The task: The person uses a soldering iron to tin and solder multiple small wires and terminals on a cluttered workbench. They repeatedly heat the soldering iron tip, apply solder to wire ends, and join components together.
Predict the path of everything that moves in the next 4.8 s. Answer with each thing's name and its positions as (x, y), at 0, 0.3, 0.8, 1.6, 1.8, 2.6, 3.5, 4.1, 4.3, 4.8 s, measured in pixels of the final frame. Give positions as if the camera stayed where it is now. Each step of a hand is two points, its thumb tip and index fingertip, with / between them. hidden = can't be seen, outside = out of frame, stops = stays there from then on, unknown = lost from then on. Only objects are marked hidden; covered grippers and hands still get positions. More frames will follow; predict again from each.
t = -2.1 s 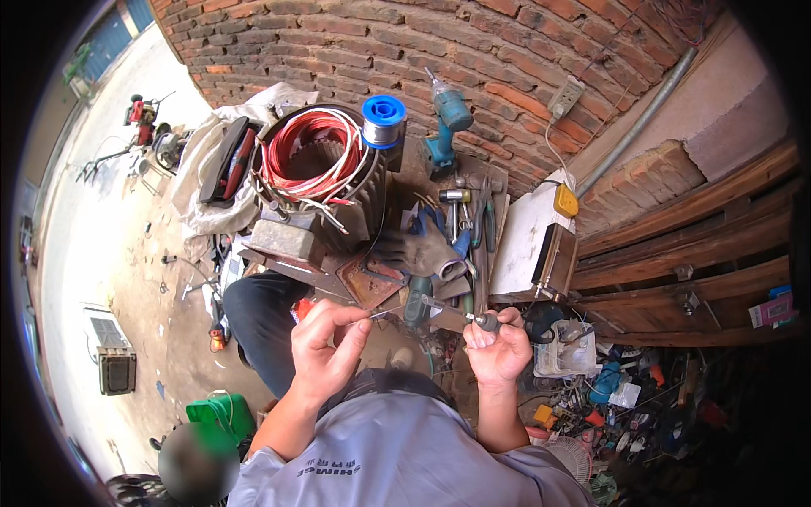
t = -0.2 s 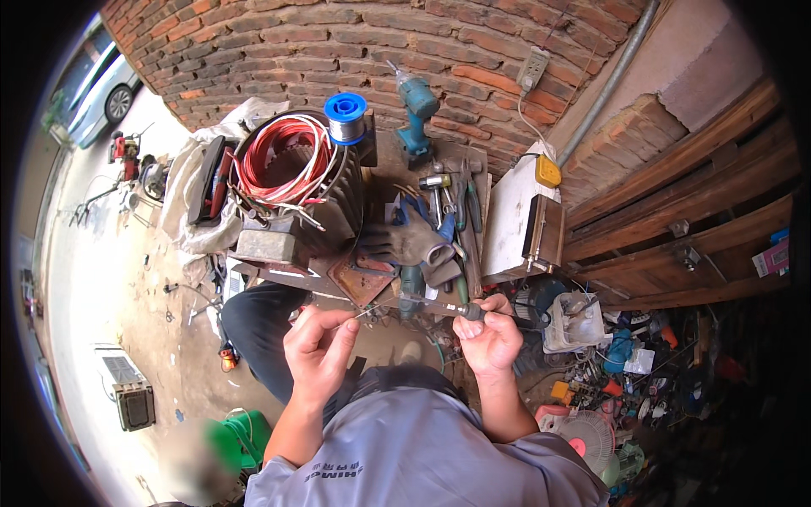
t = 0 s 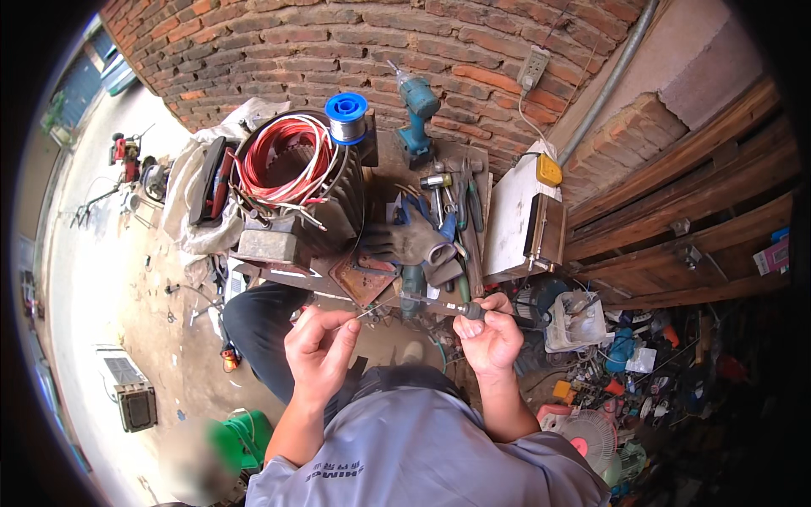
black-handled soldering iron: (473, 311) (470, 311) (469, 311) (470, 310) (470, 310) (473, 310) (484, 329) stops
short piece of solder wire: (371, 308) (369, 308) (371, 305) (370, 303) (371, 303) (376, 304) (385, 312) (388, 309) stops
right hand: (490, 317)/(487, 307) (487, 318)/(484, 308) (486, 317)/(483, 307) (487, 316)/(485, 307) (488, 313)/(485, 307) (492, 312)/(487, 306) (497, 343)/(497, 322) (494, 336)/(494, 317) stops

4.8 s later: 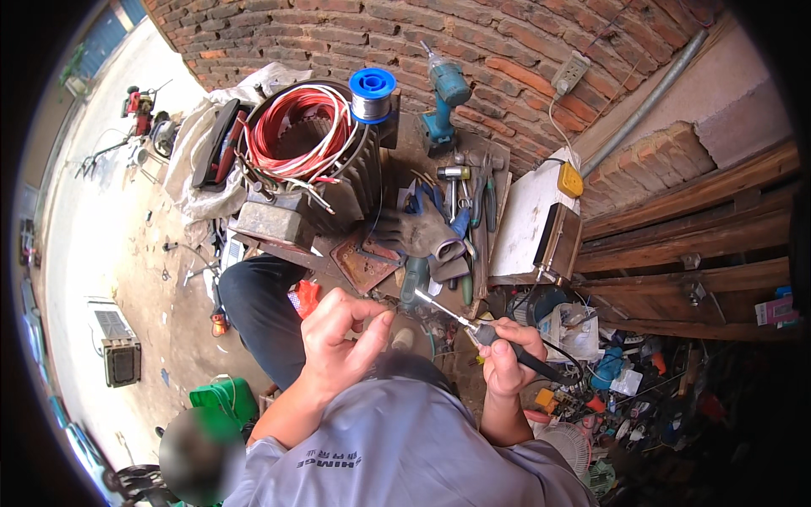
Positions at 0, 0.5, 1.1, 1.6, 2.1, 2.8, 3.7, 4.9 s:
right hand: (494, 346)/(498, 329) (494, 345)/(498, 331) (494, 344)/(496, 329) (498, 339)/(498, 327) (501, 335)/(498, 322) (504, 330)/(501, 316) (501, 328)/(497, 314) (488, 330)/(495, 318)

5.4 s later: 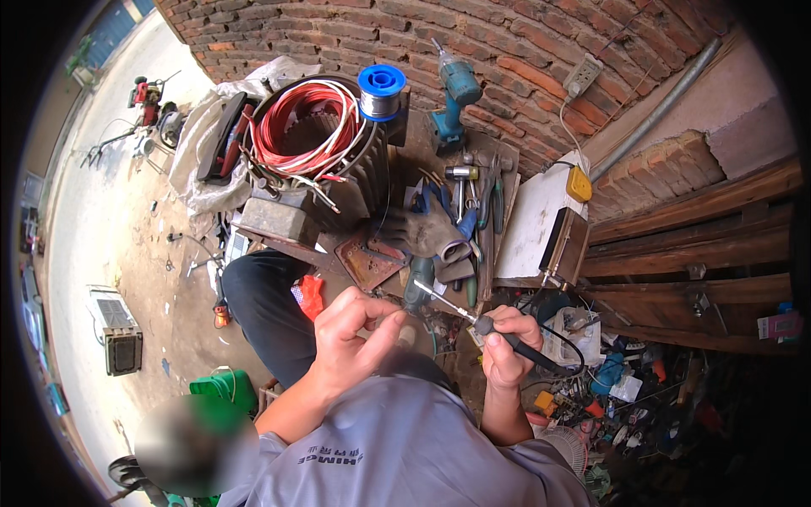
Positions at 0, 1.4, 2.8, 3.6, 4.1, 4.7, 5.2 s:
black-handled soldering iron: (484, 326) (495, 324) (520, 395) (477, 338) (465, 360) (459, 371) (475, 360)
short piece of solder wire: hidden hidden (375, 310) (334, 292) (367, 322) (365, 328) (389, 299)
left hand: (401, 316)/(393, 316) (399, 315)/(391, 315) (369, 322)/(360, 321) (324, 305)/(319, 307) (356, 331)/(350, 335) (355, 340)/(348, 343) (368, 311)/(359, 311)
right hand: (486, 340)/(497, 327) (507, 338)/(513, 326) (534, 404)/(541, 390) (488, 349)/(493, 339) (471, 371)/(480, 361) (467, 383)/(475, 373) (475, 378)/(487, 370)

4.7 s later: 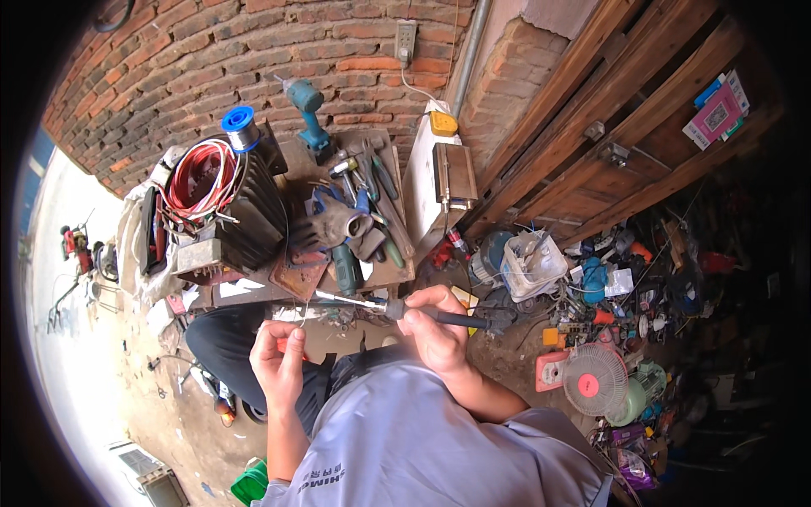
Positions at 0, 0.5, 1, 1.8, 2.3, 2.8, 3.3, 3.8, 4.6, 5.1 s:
black-handled soldering iron: (394, 308) (403, 291) (411, 292) (379, 273) (382, 271) (378, 273) (384, 243) (329, 208) (307, 198) (321, 206)
short piece of solder wire: (304, 316) (309, 279) (306, 242) (278, 241) (280, 240) (276, 240) hidden hidden hidden hidden
left hand: (300, 330)/(297, 336) (297, 297)/(290, 301) (296, 256)/(288, 248) (257, 254)/(248, 246) (258, 250)/(249, 243) (255, 250)/(246, 242) (274, 263)/(274, 257) (325, 244)/(348, 244) (321, 221)/(325, 230) (330, 233)/(329, 239)
right hand: (407, 315)/(410, 303) (414, 309)/(418, 294) (418, 308)/(425, 294) (391, 286)/(395, 272) (394, 284)/(398, 270) (391, 284)/(394, 271) (415, 255)/(400, 237) (316, 251)/(334, 223) (251, 342)/(224, 317) (159, 388)/(153, 364)

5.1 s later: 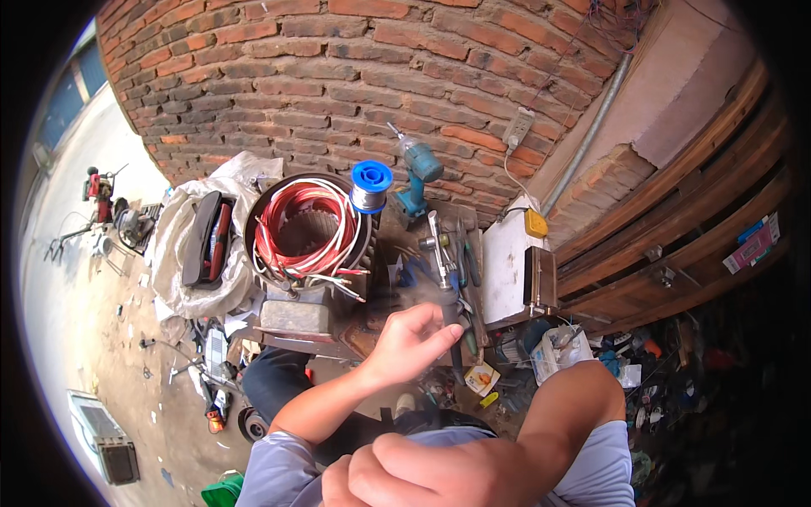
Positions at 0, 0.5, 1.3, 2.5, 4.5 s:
black-handled soldering iron: (449, 300) (448, 300) (433, 284) (532, 309) (451, 323)
left hand: (458, 331)/(447, 332) (457, 333)/(451, 329) (448, 321)/(452, 316) (412, 337)/(412, 331) (342, 342)/(337, 343)
right hand: outside/(346, 498) outside/(413, 499) (424, 388)/(442, 339) (558, 333)/(552, 315) (469, 317)/(467, 314)

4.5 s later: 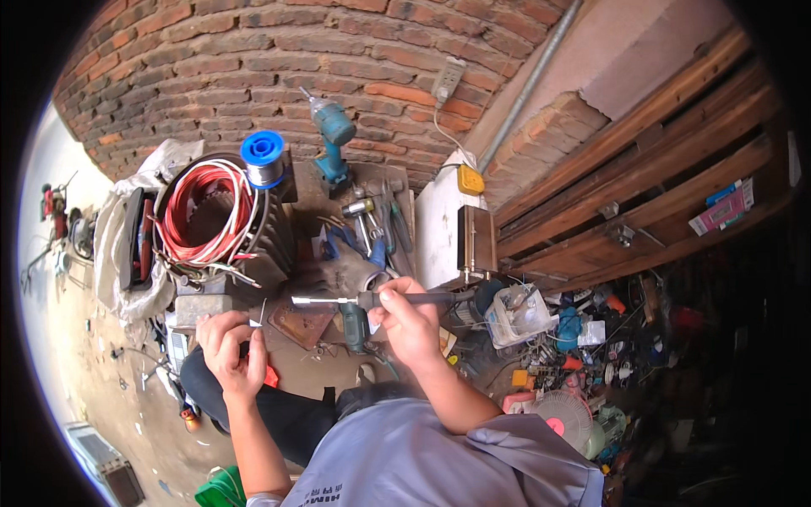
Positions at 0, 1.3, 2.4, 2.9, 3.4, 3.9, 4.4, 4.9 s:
black-handled soldering iron: (367, 300) (358, 307) (357, 305) (362, 309) (374, 324) (380, 333) (398, 306) (375, 255)
short piece of solder wire: (262, 312) (253, 305) (252, 304) (251, 301) (248, 293) (249, 285) (263, 299) (273, 299)
left hand: (257, 332)/(251, 334) (246, 324)/(241, 327) (245, 324)/(241, 327) (244, 322)/(239, 325) (243, 314)/(237, 317) (243, 307)/(236, 311) (256, 318)/(251, 321) (266, 321)/(256, 317)
right hand: (387, 293)/(385, 290) (373, 304)/(370, 297) (371, 303)/(369, 298) (377, 307)/(375, 301) (387, 322)/(385, 316) (394, 333)/(392, 327) (414, 307)/(409, 296) (396, 249)/(383, 243)

